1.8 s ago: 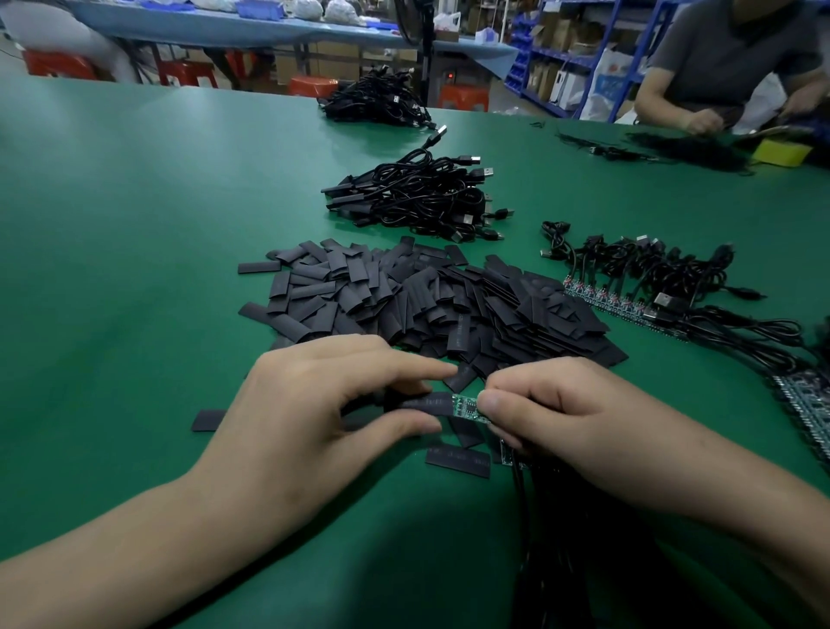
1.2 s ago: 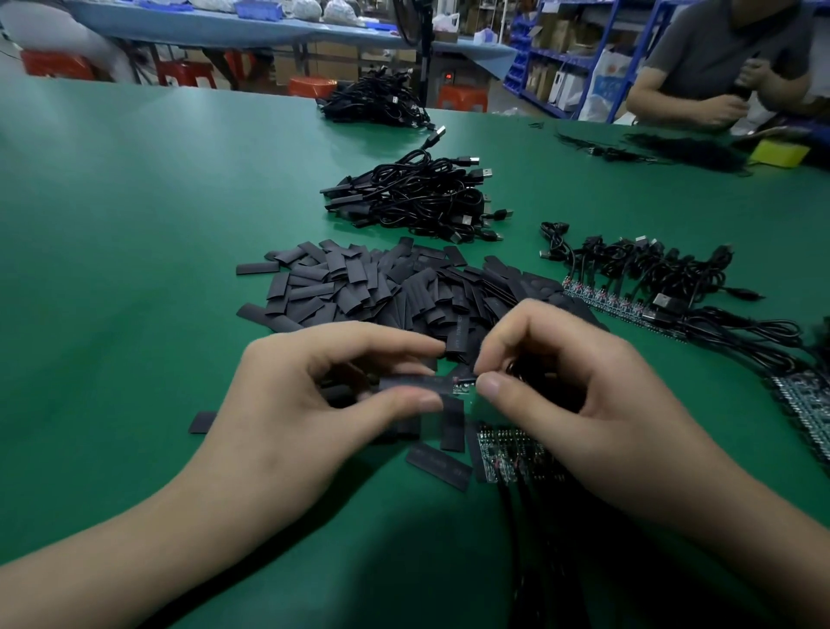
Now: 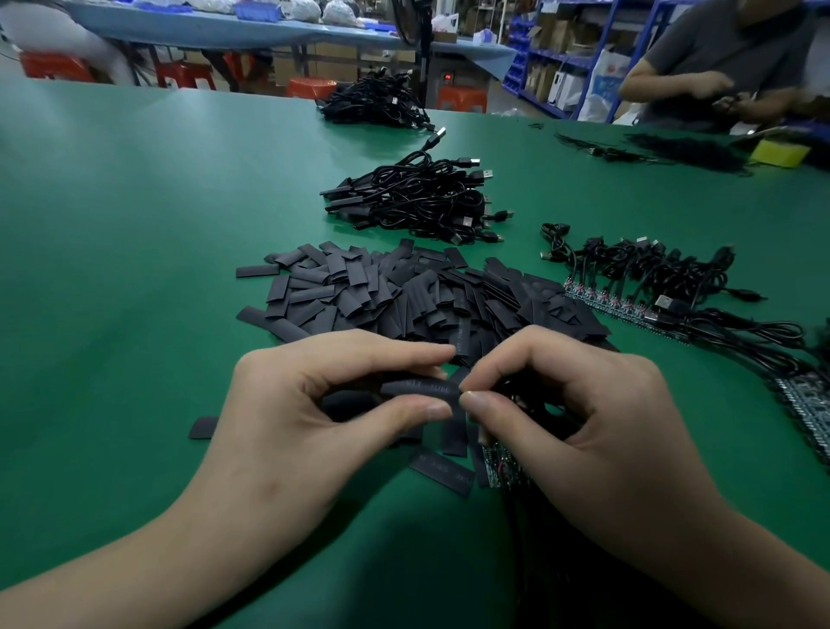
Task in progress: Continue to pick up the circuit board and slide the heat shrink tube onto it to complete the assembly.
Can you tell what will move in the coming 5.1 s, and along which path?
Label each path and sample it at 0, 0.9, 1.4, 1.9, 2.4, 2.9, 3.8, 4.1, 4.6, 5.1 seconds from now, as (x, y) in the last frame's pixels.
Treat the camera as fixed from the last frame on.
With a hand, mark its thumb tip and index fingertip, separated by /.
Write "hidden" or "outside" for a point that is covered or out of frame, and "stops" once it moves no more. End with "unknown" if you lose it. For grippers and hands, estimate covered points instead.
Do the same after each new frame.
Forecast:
black heat shrink tube: (419, 388) (434, 350) (417, 348) (419, 349) (413, 361) (433, 370) (426, 388) (421, 396) (411, 353) (409, 195)
small circuit board with black cable: (463, 393) (474, 367) (445, 385) (456, 401) (458, 404) (462, 405) (452, 408) (444, 422) (461, 402) (467, 221)
left hand: (445, 405)/(450, 345) (408, 353)/(423, 315) (393, 330)/(405, 305) (443, 395)/(411, 288) (454, 380)/(423, 306) (423, 378)/(437, 341) (429, 404)/(448, 368) (419, 406)/(444, 391) (440, 392)/(416, 309) (438, 380)/(416, 288)
right hand: (467, 394)/(474, 396) (484, 374)/(496, 383) (460, 396)/(438, 399) (448, 405)/(434, 394) (450, 410)/(434, 396) (458, 392)/(441, 423) (453, 406)/(445, 422) (440, 415)/(431, 425) (437, 425)/(436, 402) (450, 246)/(447, 216)

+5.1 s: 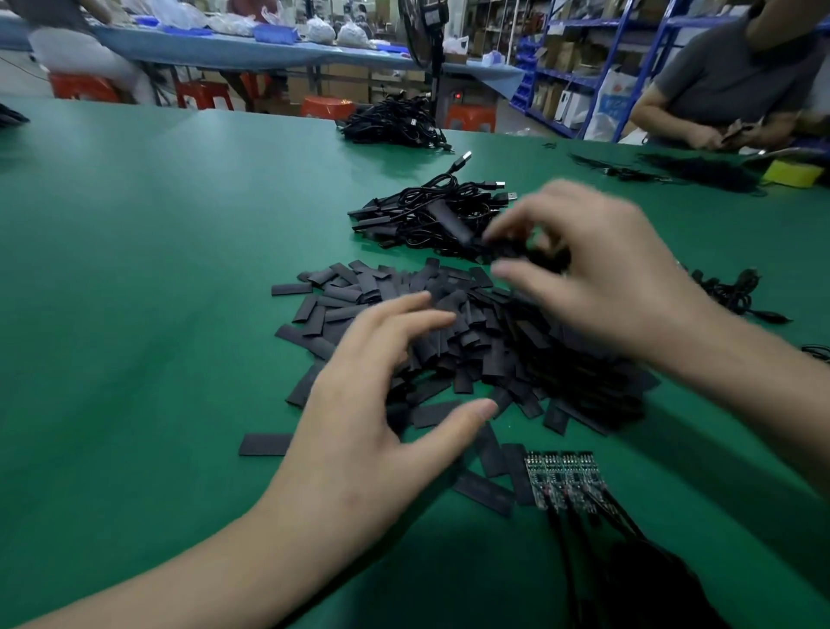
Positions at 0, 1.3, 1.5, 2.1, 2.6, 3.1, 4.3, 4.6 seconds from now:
small circuit board with black cable: (537, 480) (537, 480) (501, 454) (473, 431) (473, 423) (479, 403) (505, 400) (536, 397)
small circuit board with black cable: (554, 480) (554, 480) (510, 449) (488, 428) (525, 429) hidden (511, 524) (511, 524)
small circuit board with black cable: (572, 480) (572, 480) (522, 456) (505, 423) (541, 428) hidden (532, 521) (532, 521)
small circuit board with black cable: (590, 480) hidden hidden (541, 417) (569, 430) hidden (553, 518) (553, 518)
black heat shrink tube: hidden hidden hidden hidden hidden hidden (472, 436) (461, 404)
left hand: (489, 403)/(463, 312) (480, 405)/(484, 386) (504, 436)/(497, 387) (491, 431)/(485, 371) (502, 409)/(487, 353) (497, 417)/(486, 380) (509, 459)/(506, 407) (487, 424)/(484, 382)
right hand: (489, 270)/(486, 241) (546, 484)/(559, 453) (507, 432)/(528, 425) (483, 418)/(483, 418) (524, 429)/(521, 430) (471, 450)/(475, 464) (499, 430)/(503, 459) (549, 387)/(565, 448)

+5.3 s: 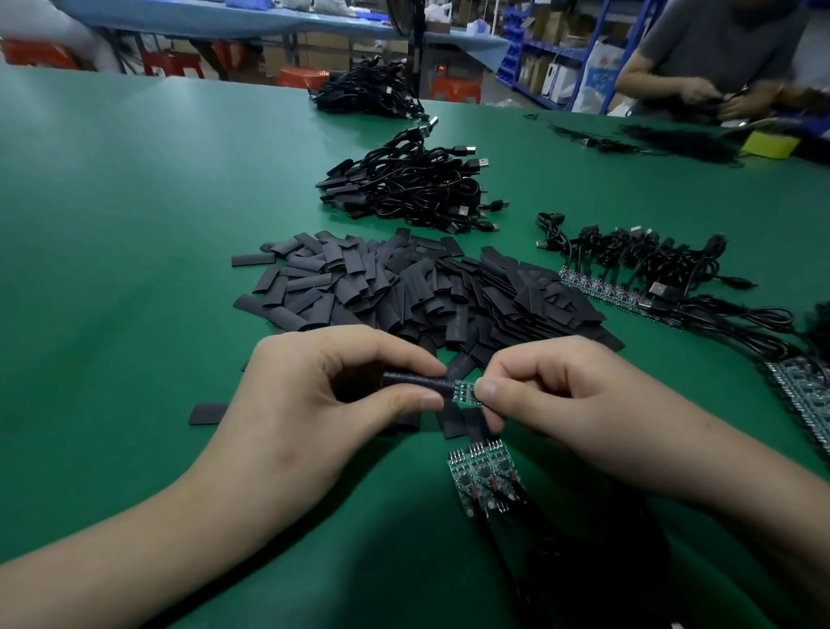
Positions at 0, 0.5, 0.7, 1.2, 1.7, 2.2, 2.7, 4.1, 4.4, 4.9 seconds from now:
small circuit board with black cable: (467, 392) (475, 406) (472, 408) (468, 390) (462, 385) (462, 389) (458, 362) (441, 369) (426, 385) (445, 378)
black heat shrink tube: (420, 384) (428, 407) (429, 409) (420, 388) (418, 382) (424, 385) (429, 347) (423, 338) (411, 349) (422, 343)
left hand: (441, 404)/(443, 374) (457, 438)/(456, 395) (463, 444)/(456, 392) (445, 408)/(448, 379) (444, 404)/(447, 370) (446, 409)/(451, 377) (422, 355)/(426, 306) (428, 371)/(422, 294) (409, 377)/(410, 323) (437, 369)/(419, 313)
right hand: (465, 380)/(482, 430) (470, 391)/(484, 433) (467, 392)/(479, 437) (481, 395)/(487, 379) (471, 393)/(475, 393) (466, 396)/(468, 396) (465, 381)/(470, 389) (455, 387)/(440, 359) (436, 401)/(422, 370) (451, 391)/(440, 377)

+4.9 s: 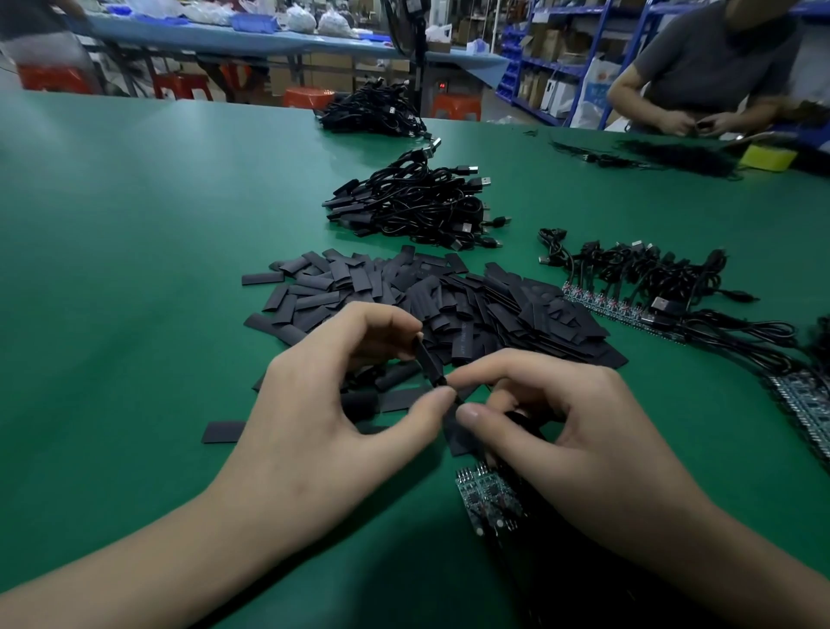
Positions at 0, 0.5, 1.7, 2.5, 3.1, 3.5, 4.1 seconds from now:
small circuit board with black cable: (471, 503) (471, 503) (447, 451) (438, 411) (425, 384) (502, 342) (503, 358)
small circuit board with black cable: (490, 499) (490, 499) (470, 451) (458, 407) (534, 437) hidden hidden
small circuit board with black cable: (510, 497) (510, 497) (486, 447) (477, 403) (549, 444) hidden hidden
black heat shrink tube: (429, 362) (413, 342) hidden hidden hidden hidden hidden
left hand: (445, 388)/(427, 333) (432, 378)/(404, 307) (485, 469)/(435, 434) (462, 426)/(451, 397) (452, 398)/(440, 368) (450, 377)/(468, 371) (464, 412)/(460, 415)
right hand: (458, 408)/(447, 394) (475, 427)/(475, 412) (386, 226)/(390, 239) (456, 403)/(453, 415) (488, 384)/(495, 386) (490, 358)/(492, 397) (478, 381)/(472, 402)

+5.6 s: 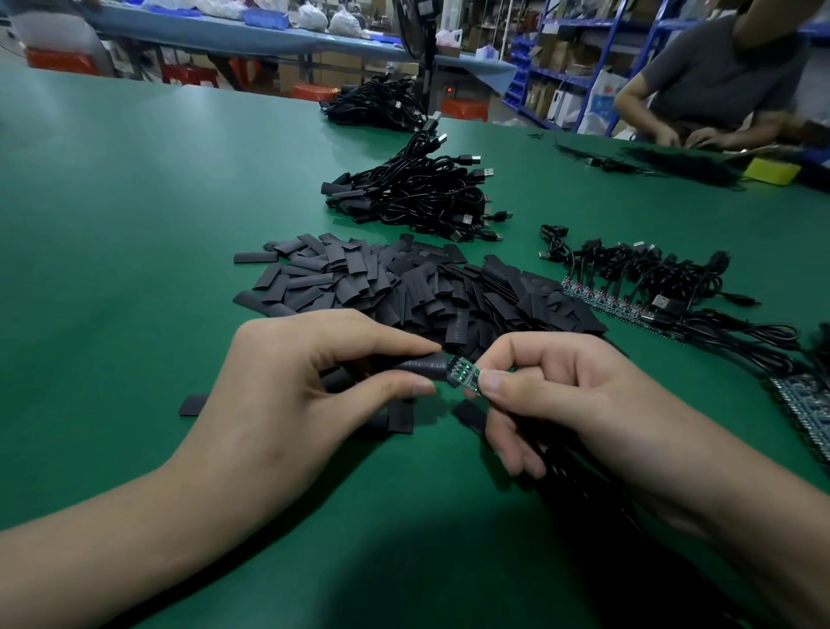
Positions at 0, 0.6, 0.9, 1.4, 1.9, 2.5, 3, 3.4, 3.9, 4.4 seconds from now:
small circuit board with black cable: (468, 376) (473, 399) (471, 397) (471, 406) (469, 385) (460, 367) (459, 376) (465, 368) (469, 368) (454, 370)
black heat shrink tube: (424, 367) (424, 395) (422, 392) (427, 395) (422, 382) (419, 367) (420, 376) (421, 366) (429, 367) (431, 339)
left hand: (432, 388)/(437, 352) (439, 418)/(449, 381) (446, 419)/(451, 382) (452, 421)/(456, 388) (436, 398)/(441, 370) (435, 383)/(436, 360) (438, 392)/(441, 366) (436, 384)/(440, 356) (439, 385)/(444, 354) (454, 387)/(440, 290)
right hand: (479, 379)/(479, 409) (475, 392)/(482, 417) (476, 391)/(479, 416) (473, 399)/(479, 422) (464, 408)/(472, 371) (486, 378)/(477, 379) (480, 385)/(473, 386) (490, 375)/(484, 374) (473, 383)/(474, 358) (464, 378)/(460, 372)

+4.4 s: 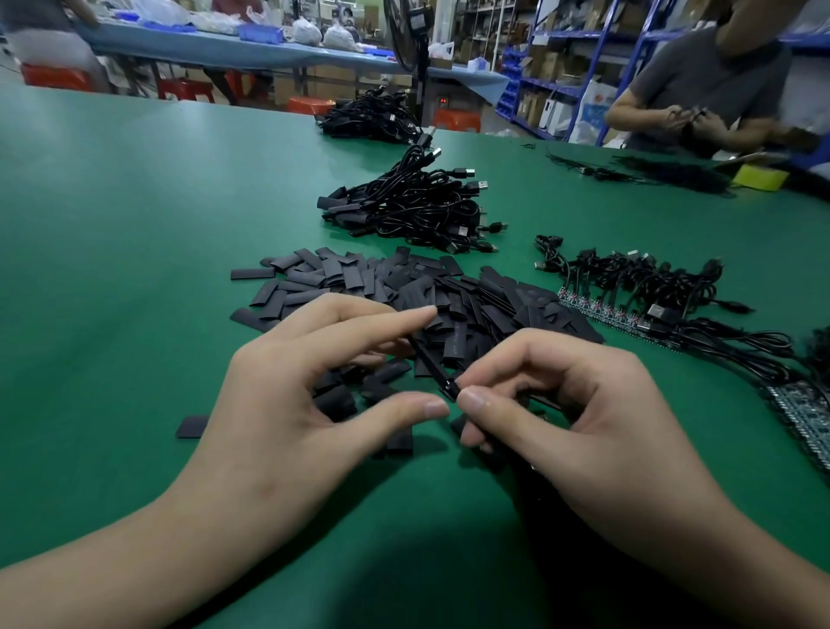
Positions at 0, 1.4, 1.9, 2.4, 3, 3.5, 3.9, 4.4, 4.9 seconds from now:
small circuit board with black cable: (453, 388) (527, 216) (362, 161) hidden hidden hidden hidden hidden hidden
small circuit board with black cable: hidden (526, 441) (526, 441) (526, 441) (532, 444) (453, 387) (443, 391) (443, 400) (424, 379)
small circuit board with black cable: hidden (545, 438) (545, 438) (545, 438) (550, 439) (474, 381) (463, 386) (466, 399) (571, 345)
black heat shrink tube: (429, 361) (468, 159) (334, 175) (328, 195) (317, 233) stops
left hand: (453, 406)/(437, 308) (440, 377)/(405, 259) unknown
right hand: (462, 396)/(459, 390) (530, 234)/(522, 225) (364, 164)/(354, 154) (398, 223)/(404, 231) (503, 465)/(574, 443) (447, 388)/(481, 403) (452, 400)/(460, 395) (467, 403)/(463, 402) (594, 325)/(568, 339)

